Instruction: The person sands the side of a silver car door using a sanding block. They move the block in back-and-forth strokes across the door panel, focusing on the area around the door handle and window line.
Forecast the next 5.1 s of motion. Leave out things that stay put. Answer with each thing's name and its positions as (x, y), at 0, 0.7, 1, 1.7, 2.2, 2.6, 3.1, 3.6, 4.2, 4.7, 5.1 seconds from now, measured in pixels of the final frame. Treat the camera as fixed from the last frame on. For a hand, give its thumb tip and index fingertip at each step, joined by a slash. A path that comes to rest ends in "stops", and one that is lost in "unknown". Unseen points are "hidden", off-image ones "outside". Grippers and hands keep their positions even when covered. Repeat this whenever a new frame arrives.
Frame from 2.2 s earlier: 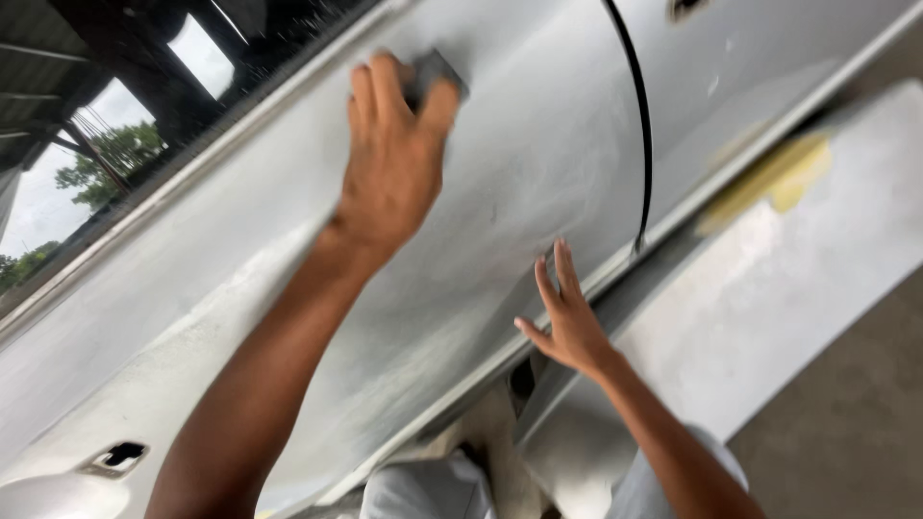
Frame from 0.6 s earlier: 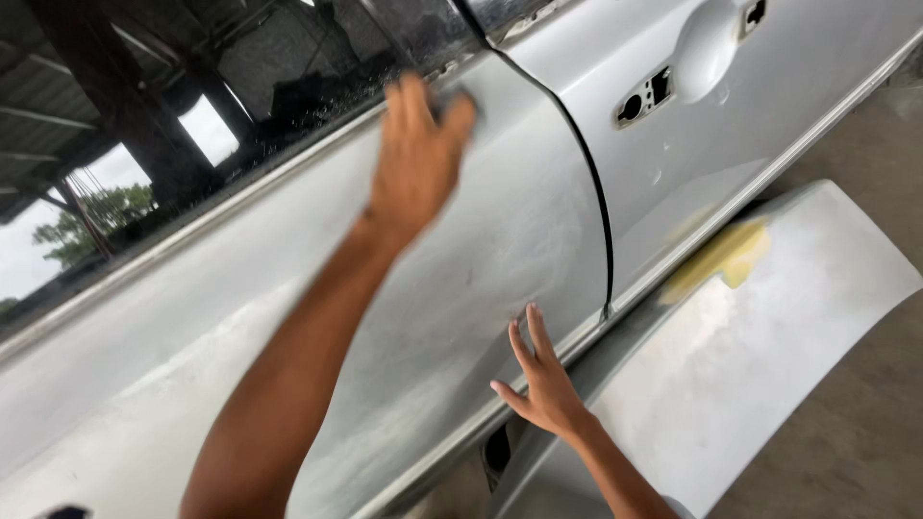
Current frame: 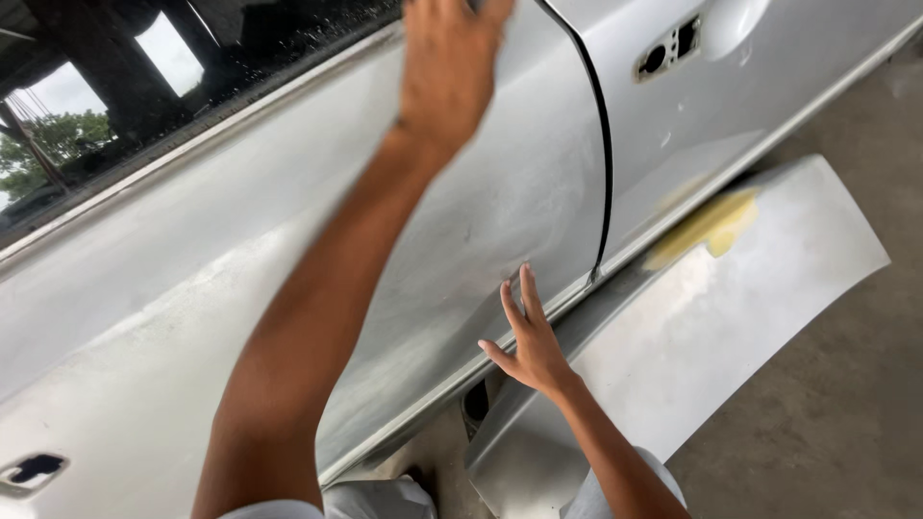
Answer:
gray sanding block: (473, 4) outside (520, 12) (460, 17) (405, 35) (412, 95) (379, 99) (366, 125) (297, 89) (283, 125) (273, 118)
left hand: (489, 41)/outside (509, 28)/outside (518, 48)/(542, 2) (473, 58)/(496, 31) (436, 75)/(446, 55) (384, 101)/(406, 79) (353, 103)/(377, 84) (327, 113)/(359, 97) (316, 136)/(332, 125) (312, 154)/(310, 144) (285, 144)/(285, 134)

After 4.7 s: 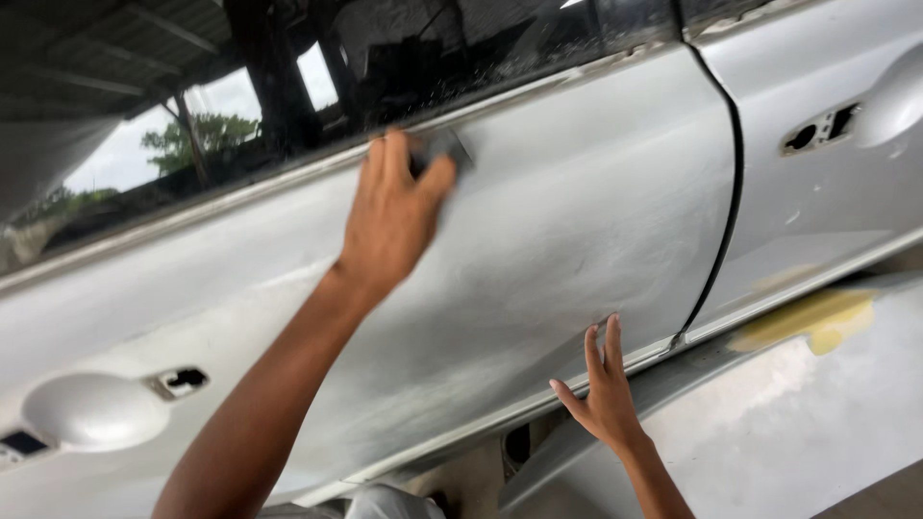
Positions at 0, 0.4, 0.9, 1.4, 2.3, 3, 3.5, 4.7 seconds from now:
gray sanding block: (434, 154) (427, 147) (422, 125) (407, 115) (387, 177) (383, 137) (388, 120) (617, 75)
left hand: (449, 182)/(452, 174) (430, 170)/(434, 162) (423, 179)/(432, 167) (397, 170)/(416, 155) (372, 197)/(398, 177) (381, 176)/(403, 161) (394, 141)/(397, 134) (609, 131)/(640, 62)

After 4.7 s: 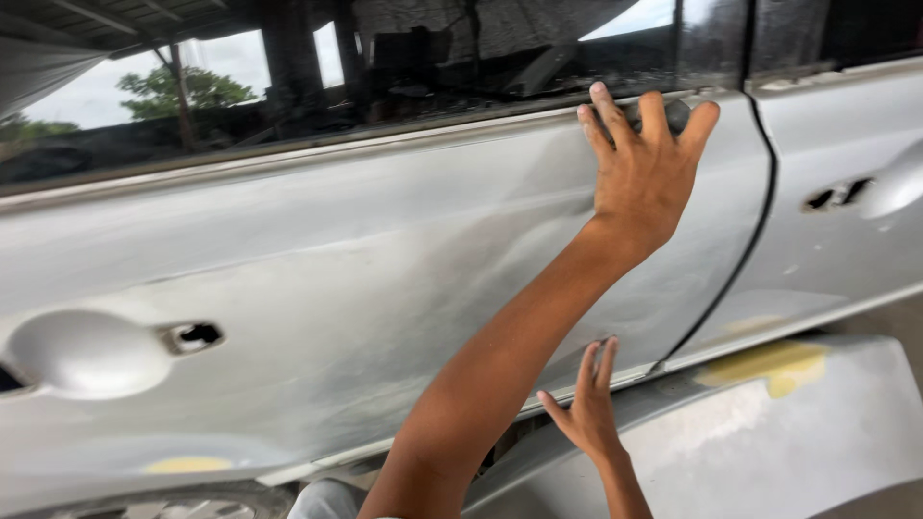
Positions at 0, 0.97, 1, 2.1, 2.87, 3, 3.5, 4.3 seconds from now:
gray sanding block: (669, 115) (596, 90) (606, 88) (512, 116) (627, 98) (642, 94) (649, 220) (486, 223)
left hand: (648, 166)/(694, 108) (591, 126)/(607, 86) (605, 128)/(621, 84) (523, 164)/(538, 110) (623, 147)/(646, 100) (626, 144)/(652, 97) (620, 238)/(666, 209) (484, 255)/(485, 230)
right hand: (538, 393)/(600, 339) (535, 389)/(594, 332) (535, 390)/(594, 332) (532, 388)/(591, 330) (536, 389)/(592, 331) (537, 391)/(594, 334) (618, 345)/(643, 320) (503, 254)/(495, 234)

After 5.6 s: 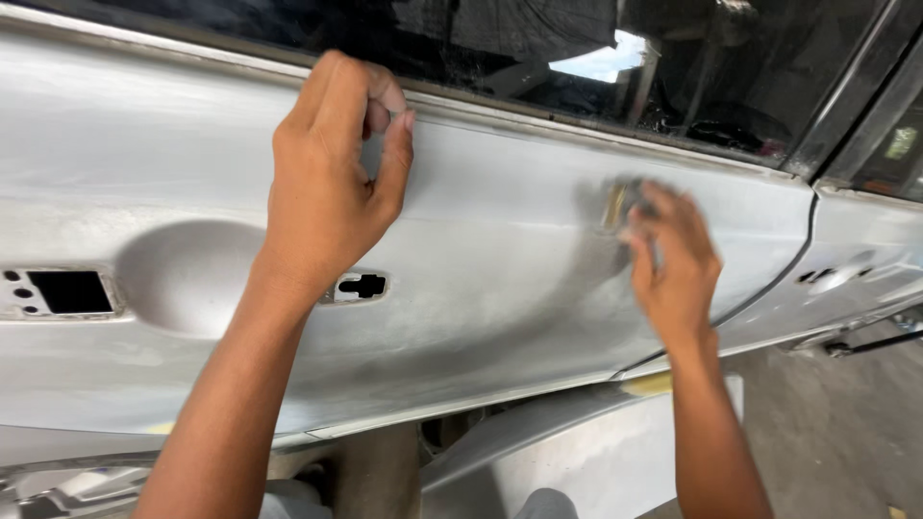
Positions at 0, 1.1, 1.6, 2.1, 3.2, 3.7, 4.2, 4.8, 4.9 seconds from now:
gray sanding block: (632, 208) (629, 210) (660, 232) (618, 237) (582, 214) (566, 232) (556, 227) (536, 205) (543, 159)
left hand: (387, 116)/(380, 119) (356, 120)/(352, 124) (355, 130)/(338, 144) (371, 146)/(375, 141) (394, 129)/(387, 127) (388, 136)/(385, 139) (400, 138)/(391, 138) (407, 127)/(400, 124) (408, 129)/(400, 129)
right hand: (627, 222)/(631, 215) (629, 228)/(630, 227) (649, 241)/(657, 242) (622, 240)/(628, 245) (577, 227)/(583, 224) (567, 231)/(570, 230) (557, 227)/(561, 238) (538, 214)/(529, 223) (544, 201)/(543, 190)

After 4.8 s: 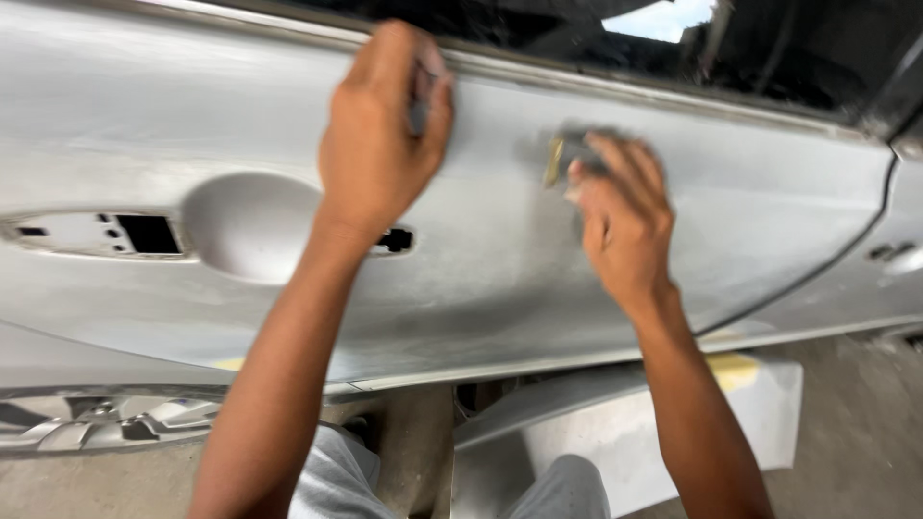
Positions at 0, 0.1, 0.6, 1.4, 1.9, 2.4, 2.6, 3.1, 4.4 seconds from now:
gray sanding block: (577, 161) (586, 111) (580, 104) (558, 112) (534, 144) (533, 175) (520, 171) (489, 124) (523, 131)
left hand: (441, 77)/(432, 72) (441, 79)/(432, 77) (444, 83)/(435, 74) (445, 86)/(431, 83) (433, 96)/(423, 94) (420, 89)/(408, 98) (414, 93)/(408, 93) (409, 89)/(399, 100) (429, 69)/(405, 68)
right hand: (579, 172)/(569, 181) (586, 157)/(585, 146) (580, 155)/(577, 140) (555, 142)/(553, 154) (539, 156)/(529, 152) (532, 166)/(531, 177) (529, 173)/(522, 167) (511, 158)/(495, 150) (536, 161)/(530, 158)

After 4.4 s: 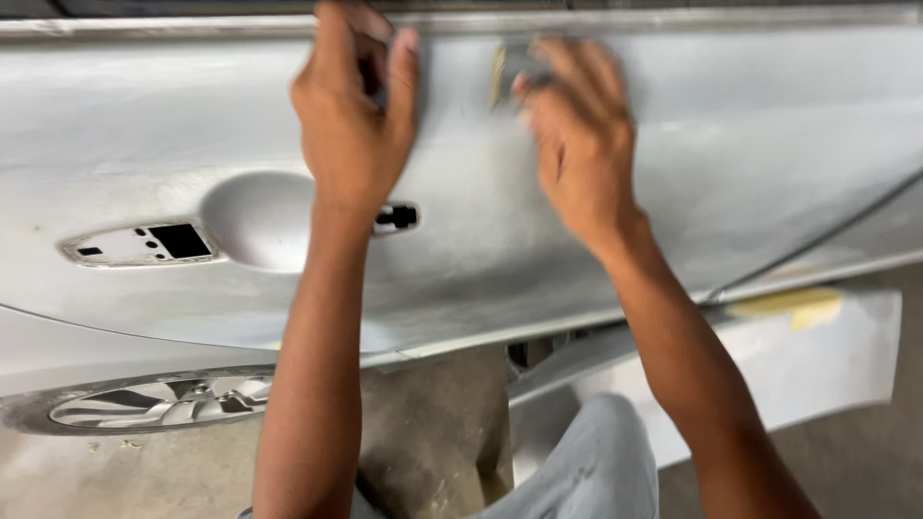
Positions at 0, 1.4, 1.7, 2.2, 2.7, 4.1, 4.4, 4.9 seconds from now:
gray sanding block: (522, 75) (628, 51) (578, 33) (516, 66) (450, 95) hidden hidden (399, 63)
left hand: (405, 26)/(380, 30) (310, 18)/(336, 25) (304, 18)/(334, 31) (310, 11)/(336, 25) (467, 111)/(438, 62) (434, 127)/(424, 116) (403, 142)/(411, 123) (386, 95)/(382, 71)
right hand: (541, 106)/(533, 104) (607, 77)/(603, 71) (576, 74)/(573, 51) (526, 89)/(526, 104) (491, 102)/(476, 101) (481, 155)/(457, 154) (460, 106)/(451, 116) (448, 91)/(418, 81)

